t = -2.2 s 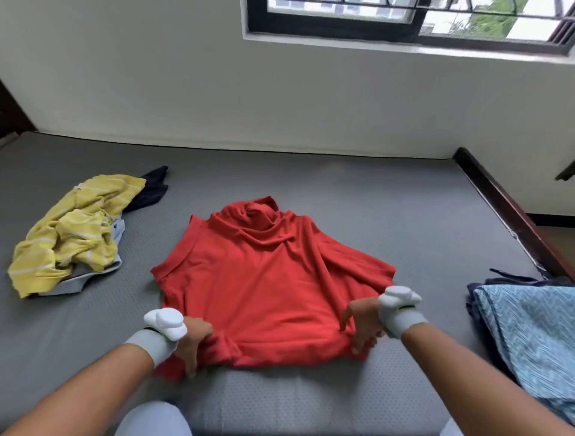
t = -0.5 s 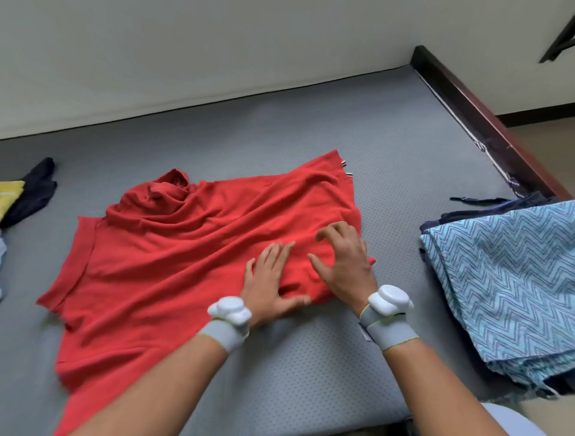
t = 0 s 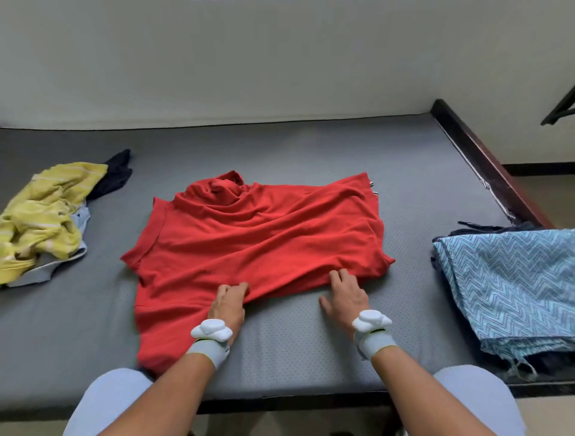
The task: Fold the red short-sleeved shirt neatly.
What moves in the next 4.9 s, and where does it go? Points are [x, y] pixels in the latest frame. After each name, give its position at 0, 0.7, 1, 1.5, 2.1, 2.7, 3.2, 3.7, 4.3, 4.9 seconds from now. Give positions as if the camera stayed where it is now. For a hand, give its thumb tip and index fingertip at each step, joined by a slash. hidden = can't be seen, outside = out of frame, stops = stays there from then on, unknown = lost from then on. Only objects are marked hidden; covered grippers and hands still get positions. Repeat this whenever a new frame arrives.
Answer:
red short-sleeved polo shirt: [256, 243] [254, 249] [255, 252] [256, 260] [267, 249] [267, 243] [260, 263] [257, 264] [262, 262] [250, 263]
left hand: [239, 307]/[247, 285] [218, 297]/[228, 278] [225, 308]/[238, 293] [216, 345]/[214, 299] [159, 241]/[161, 218] [162, 284]/[152, 274] [140, 341]/[136, 325] [163, 281]/[159, 262] [138, 298]/[125, 292] [132, 296]/[137, 298]
right hand: [321, 297]/[329, 279] [345, 289]/[343, 267] [385, 296]/[378, 283] [399, 317]/[399, 322] [407, 254]/[404, 251] [295, 312]/[284, 295] [292, 313]/[288, 316] [284, 291]/[283, 286] [191, 274]/[198, 255] [195, 259]/[194, 256]

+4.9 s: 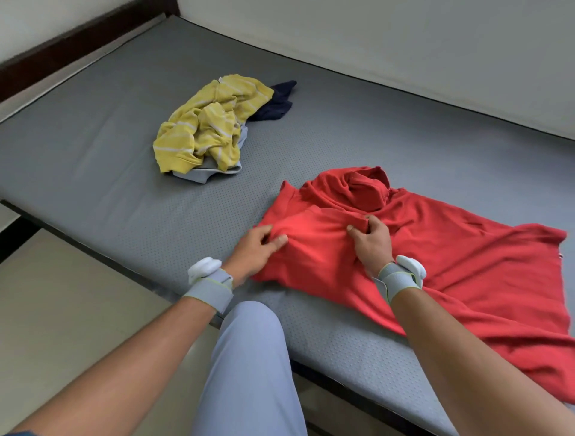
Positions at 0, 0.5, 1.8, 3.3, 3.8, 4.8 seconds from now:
red short-sleeved polo shirt: [422, 265] [422, 264] [387, 253] [421, 261] [416, 266] [433, 267]
left hand: [291, 239]/[286, 241] [274, 253]/[263, 243] [488, 331]/[490, 301] outside [545, 334]/[532, 320] [463, 329]/[449, 314]
right hand: [348, 229]/[350, 225] [363, 223]/[360, 219] [527, 347]/outside [559, 377]/[559, 362] outside [553, 379]/[546, 372]

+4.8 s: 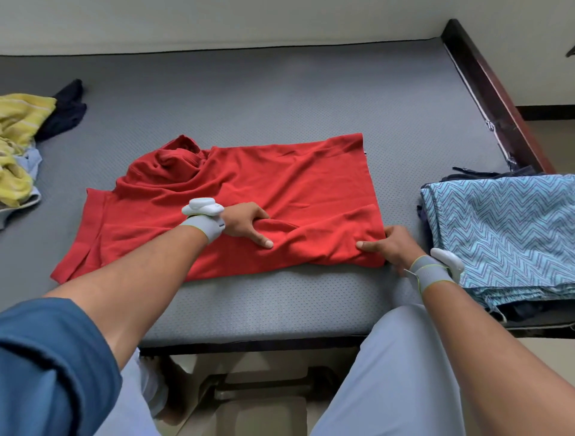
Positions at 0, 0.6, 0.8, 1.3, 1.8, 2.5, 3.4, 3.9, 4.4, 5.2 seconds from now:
red short-sleeved polo shirt: [238, 205] [231, 208] [232, 210] [234, 211] [226, 209] [222, 209] [219, 214] [227, 214] [233, 212] [229, 208]
left hand: [275, 246]/[269, 238] [269, 223]/[266, 206] [271, 254]/[272, 226] [258, 262]/[263, 256] [293, 224]/[295, 215] [282, 205]/[283, 202] [283, 270]/[295, 246] [311, 258]/[312, 228] [211, 238]/[216, 220] [157, 248]/[148, 215]
right hand: [353, 249]/[361, 245] [365, 244]/[373, 247] [368, 229]/[373, 230] [382, 231]/[385, 218] [320, 216]/[315, 209] [375, 201]/[374, 196] [359, 244]/[374, 240] [385, 256]/[395, 250] [355, 238]/[357, 214] [293, 264]/[300, 233]

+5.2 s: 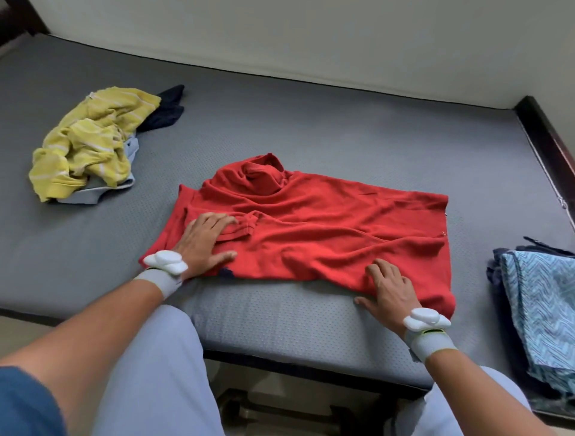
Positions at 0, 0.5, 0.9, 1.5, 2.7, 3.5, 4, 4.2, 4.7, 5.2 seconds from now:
red short-sleeved polo shirt: [310, 232] [309, 241] [307, 243] [308, 245] [312, 257] [306, 259] [307, 262] [307, 262] [304, 262] [305, 254]
left hand: [238, 256]/[235, 222] [167, 270]/[185, 255] [247, 273]/[249, 235] [268, 198]/[266, 177] [204, 256]/[215, 245] [206, 259]/[210, 240] [184, 257]/[192, 238] [180, 256]/[192, 237] [176, 255]/[187, 249] [213, 227]/[199, 206]
right hand: [359, 300]/[369, 270] [420, 291]/[413, 289] [338, 284]/[332, 255] [353, 202]/[344, 183] [376, 250]/[371, 252] [235, 244]/[232, 238] [235, 261]/[245, 254] [236, 275]/[240, 264] [240, 268]/[236, 261] [261, 223]/[265, 229]

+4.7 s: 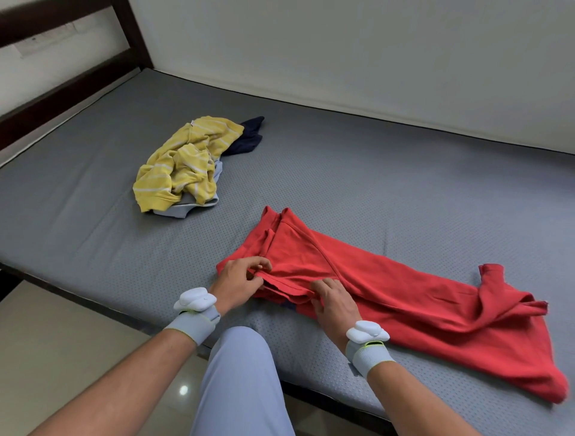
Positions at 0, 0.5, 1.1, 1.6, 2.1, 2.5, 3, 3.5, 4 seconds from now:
red short-sleeved polo shirt: [386, 301] [381, 292] [345, 282] [361, 289] [373, 291] [369, 294] [370, 294] [400, 304] [380, 297]
left hand: [259, 276]/[270, 272] [288, 252]/[276, 230] [483, 347]/[479, 304] [483, 325]/[496, 316] [475, 322]/[497, 309] [448, 329]/[470, 328] [393, 303]/[402, 301] [302, 283]/[317, 251] [274, 264]/[278, 254]
right hand: [315, 297]/[312, 289] [337, 254]/[339, 260] [521, 294]/[525, 299] [539, 314]/[541, 328] outside [574, 365]/outside [457, 327]/[480, 303] [341, 302]/[356, 262] [303, 276]/[304, 245]

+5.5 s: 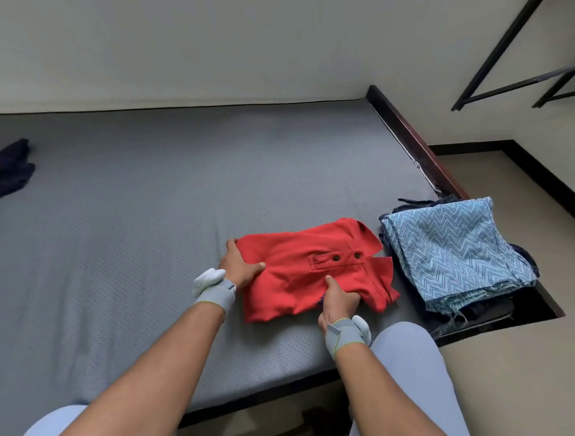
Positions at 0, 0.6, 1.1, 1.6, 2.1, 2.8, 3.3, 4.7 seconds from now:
red short-sleeved polo shirt: [310, 272] [267, 291] [265, 291] [266, 295] [265, 298] [263, 302] [264, 304] [312, 242]
left hand: [265, 263]/[238, 241] [247, 286]/[234, 286] [222, 332]/[219, 325] [229, 357]/[224, 337] [226, 331]/[212, 307] [260, 232]/[277, 205] [266, 227]/[277, 214] [309, 222]/[288, 193]
right hand: [328, 277]/[342, 285] [282, 283]/[297, 276] [273, 316]/[300, 303] [262, 367]/[284, 335] [287, 331]/[307, 317] [290, 249]/[298, 226] [291, 257]/[289, 244] [320, 211]/[332, 189]

